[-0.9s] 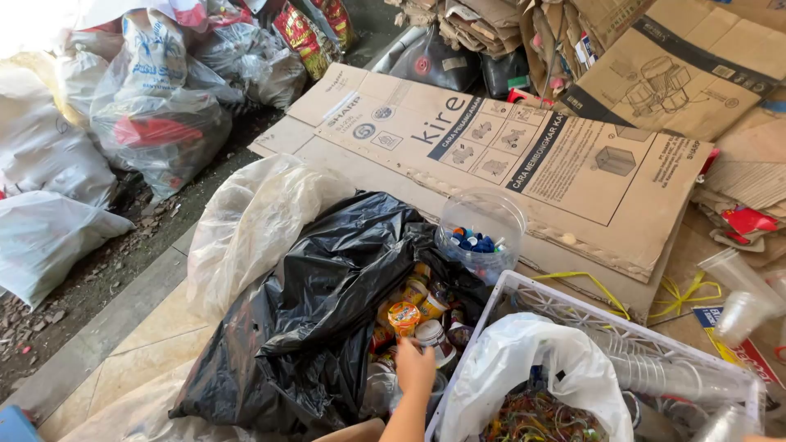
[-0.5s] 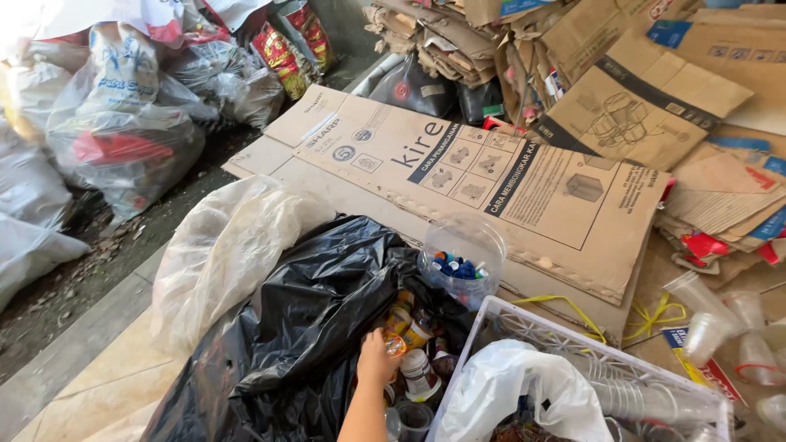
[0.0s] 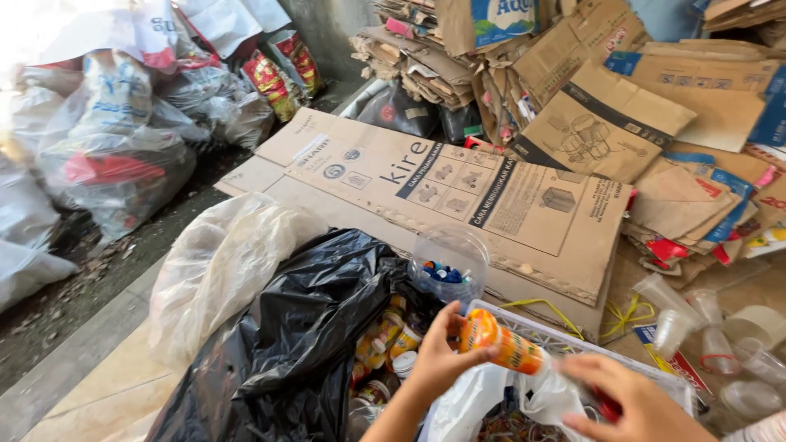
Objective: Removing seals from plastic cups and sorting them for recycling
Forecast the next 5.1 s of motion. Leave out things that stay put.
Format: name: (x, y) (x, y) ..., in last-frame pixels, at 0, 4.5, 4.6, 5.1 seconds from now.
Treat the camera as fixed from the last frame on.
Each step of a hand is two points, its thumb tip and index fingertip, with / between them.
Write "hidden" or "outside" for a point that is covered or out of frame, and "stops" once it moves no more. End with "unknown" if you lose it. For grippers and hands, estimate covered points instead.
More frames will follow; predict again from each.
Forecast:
orange Ale-ale plastic cup: (501, 343) (581, 425) (585, 435) outside
red utility knife: (597, 398) outside outside outside
left hand: (495, 352)/(461, 307) (586, 441)/(570, 402) (581, 433)/(576, 403) outside/(624, 417)
right hand: (570, 424)/(559, 370) outside outside outside

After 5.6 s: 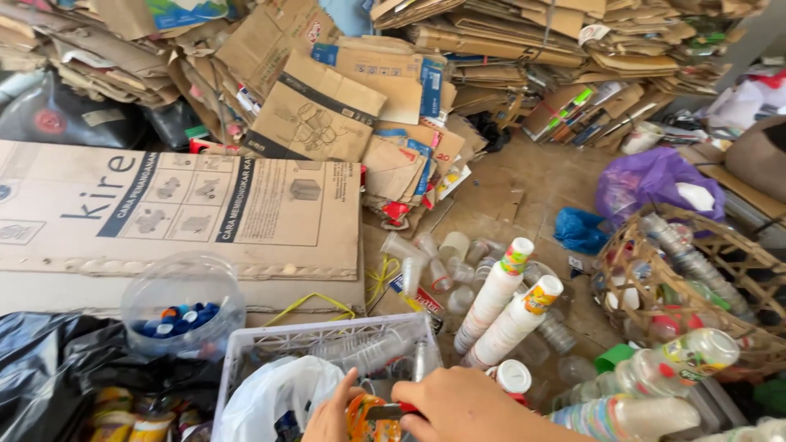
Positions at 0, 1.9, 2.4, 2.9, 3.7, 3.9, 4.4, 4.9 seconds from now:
orange Ale-ale plastic cup: (371, 420) hidden hidden (338, 387) outside outside outside outside
red utility knife: (398, 410) (383, 382) (381, 380) (389, 390) (418, 431) (425, 441) outside outside
right hand: (412, 425)/(414, 409) (399, 389)/(398, 382) (399, 389)/(395, 378) (409, 395)/(406, 390) (457, 424)/(445, 415) (474, 398)/(444, 406) outside/(431, 423) outside/(426, 426)

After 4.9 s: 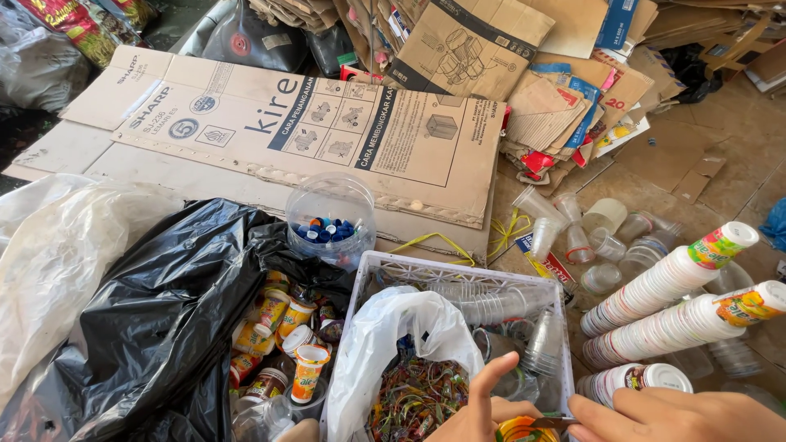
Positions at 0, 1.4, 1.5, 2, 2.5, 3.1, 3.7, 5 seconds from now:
orange Ale-ale plastic cup: (526, 431) (514, 434) (515, 437) (517, 437) (509, 434) (506, 425) (508, 414) (488, 405)
red utility knife: (556, 422) (544, 410) (543, 412) (541, 415) (558, 426) (565, 422) (565, 403) (543, 397)
left hand: (526, 430)/(508, 359) outside/(495, 338) outside/(496, 337) outside/(507, 341) outside/(492, 339) outside/(492, 344) outside/(492, 332) outside/(472, 331)
right hand: (592, 435)/(581, 405) (574, 417)/(585, 409) (572, 419)/(581, 408) (572, 433)/(581, 420) (570, 441)/(594, 440) (565, 434)/(580, 437) (556, 412)/(575, 417) (533, 406)/(555, 414)

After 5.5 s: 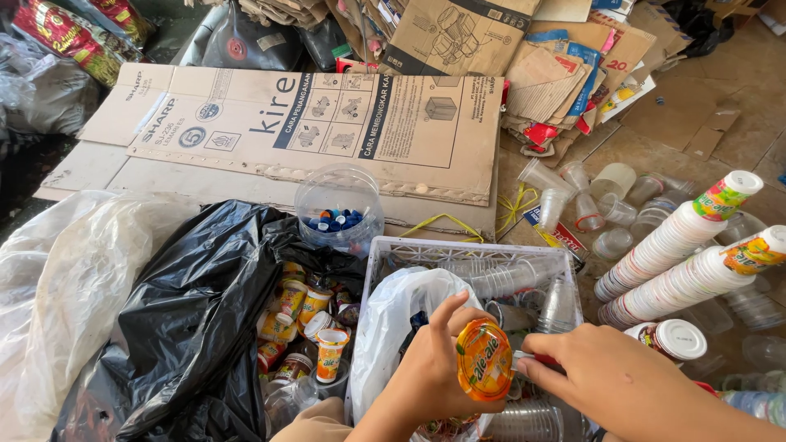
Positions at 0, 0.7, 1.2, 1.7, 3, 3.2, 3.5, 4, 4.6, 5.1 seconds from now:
orange Ale-ale plastic cup: (484, 360) (483, 355) (483, 351) (481, 350) (468, 336) (463, 335) (459, 332) (453, 330) (480, 339) (485, 336)
red utility knife: (540, 360) (552, 356) (548, 359) (546, 359) (544, 353) (539, 354) (538, 356) (532, 359) (566, 394) (591, 383)
left hand: (501, 395)/(481, 313) (505, 385)/(452, 293) (508, 375)/(456, 295) (510, 363)/(451, 299) (497, 353)/(432, 299) (494, 341)/(425, 303) (486, 329)/(421, 305) (469, 321)/(421, 316) (512, 355)/(457, 306) (511, 352)/(451, 270)
right hand: (529, 371)/(550, 378) (537, 366)/(562, 382) (533, 368)/(554, 382) (526, 366)/(545, 381) (521, 359)/(534, 386) (515, 358)/(533, 392) (512, 359)/(531, 391) (504, 359)/(514, 391) (512, 363)/(530, 393) (550, 353)/(548, 367)

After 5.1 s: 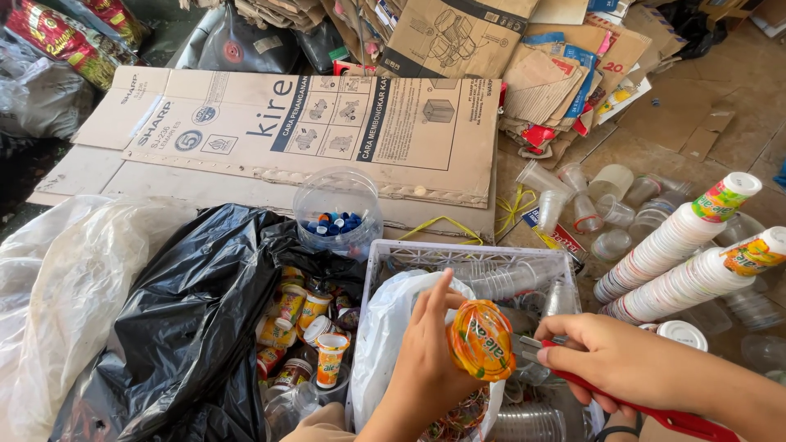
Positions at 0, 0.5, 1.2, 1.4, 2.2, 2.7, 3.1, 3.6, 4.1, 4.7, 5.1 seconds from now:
orange Ale-ale plastic cup: (480, 340) (476, 345) (467, 337) (467, 335) (459, 328) (466, 329) (452, 320) (472, 333) (471, 337) (463, 336) (466, 331)
red utility knife: (587, 386) (567, 357) (555, 352) (550, 355) (538, 359) (543, 387) (541, 386) (558, 347) (549, 348) (536, 357) (540, 351)
left hand: (507, 356)/(446, 273) (496, 365)/(486, 327) (490, 351)/(472, 309) (487, 344)/(469, 304) (474, 333)/(450, 295) (476, 329)/(451, 292) (470, 325)/(439, 285) (488, 344)/(457, 300) (486, 346)/(462, 299) (478, 336)/(453, 300) (483, 329)/(437, 300)
right hand: (546, 355)/(544, 370) (538, 361)/(562, 384) (529, 359)/(525, 371) (526, 359)/(527, 377) (510, 360)/(513, 383) (510, 360)/(514, 386) (509, 357)/(510, 382) (537, 350)/(529, 360) (526, 354)/(526, 365) (511, 358)/(509, 378) (518, 356)/(516, 373)

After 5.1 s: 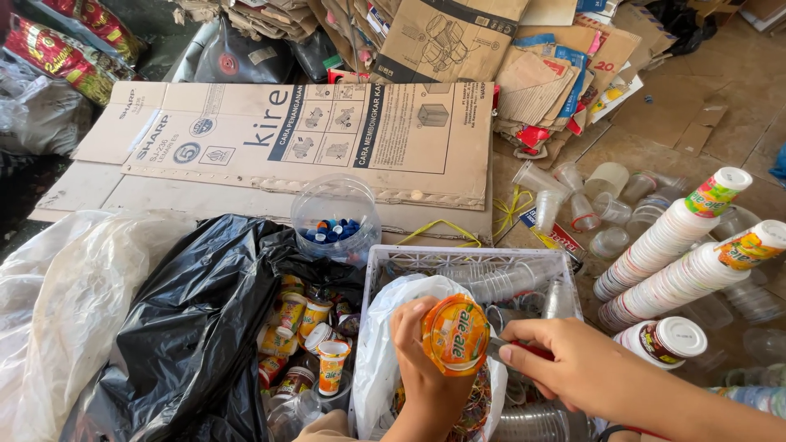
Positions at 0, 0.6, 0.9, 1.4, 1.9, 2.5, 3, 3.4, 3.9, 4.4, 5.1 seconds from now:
orange Ale-ale plastic cup: (456, 334) (453, 329) (448, 328) (457, 323) (450, 320) (447, 317) (448, 316) (432, 308) (424, 303) (421, 301) (408, 300)
red utility knife: (532, 351) (533, 344) (534, 346) (541, 367) (533, 347) (509, 333) (541, 363) (544, 371) (542, 369) (546, 366) (544, 307)
orange Ale-ale film seal: hidden (463, 318) (475, 324) (469, 328) (461, 320) (459, 314) (463, 306) (466, 300) (462, 302) (463, 302) (497, 293)
left hand: (474, 332)/(426, 304) (471, 331)/(425, 298) (473, 329)/(421, 299) (477, 331)/(427, 296) (472, 330)/(419, 290) (472, 325)/(415, 288) (461, 326)/(436, 284) (448, 317)/(440, 280) (441, 318)/(433, 272) (435, 305)/(425, 265) (424, 320)/(374, 275)
right hand: (509, 358)/(509, 375) (509, 352)/(506, 367) (502, 348)/(498, 363) (507, 345)/(504, 361) (505, 350)/(500, 354) (479, 340)/(483, 340) (481, 330)/(497, 359) (480, 323)/(489, 356) (478, 319)/(491, 353) (483, 315)/(502, 347) (515, 312)/(544, 329)

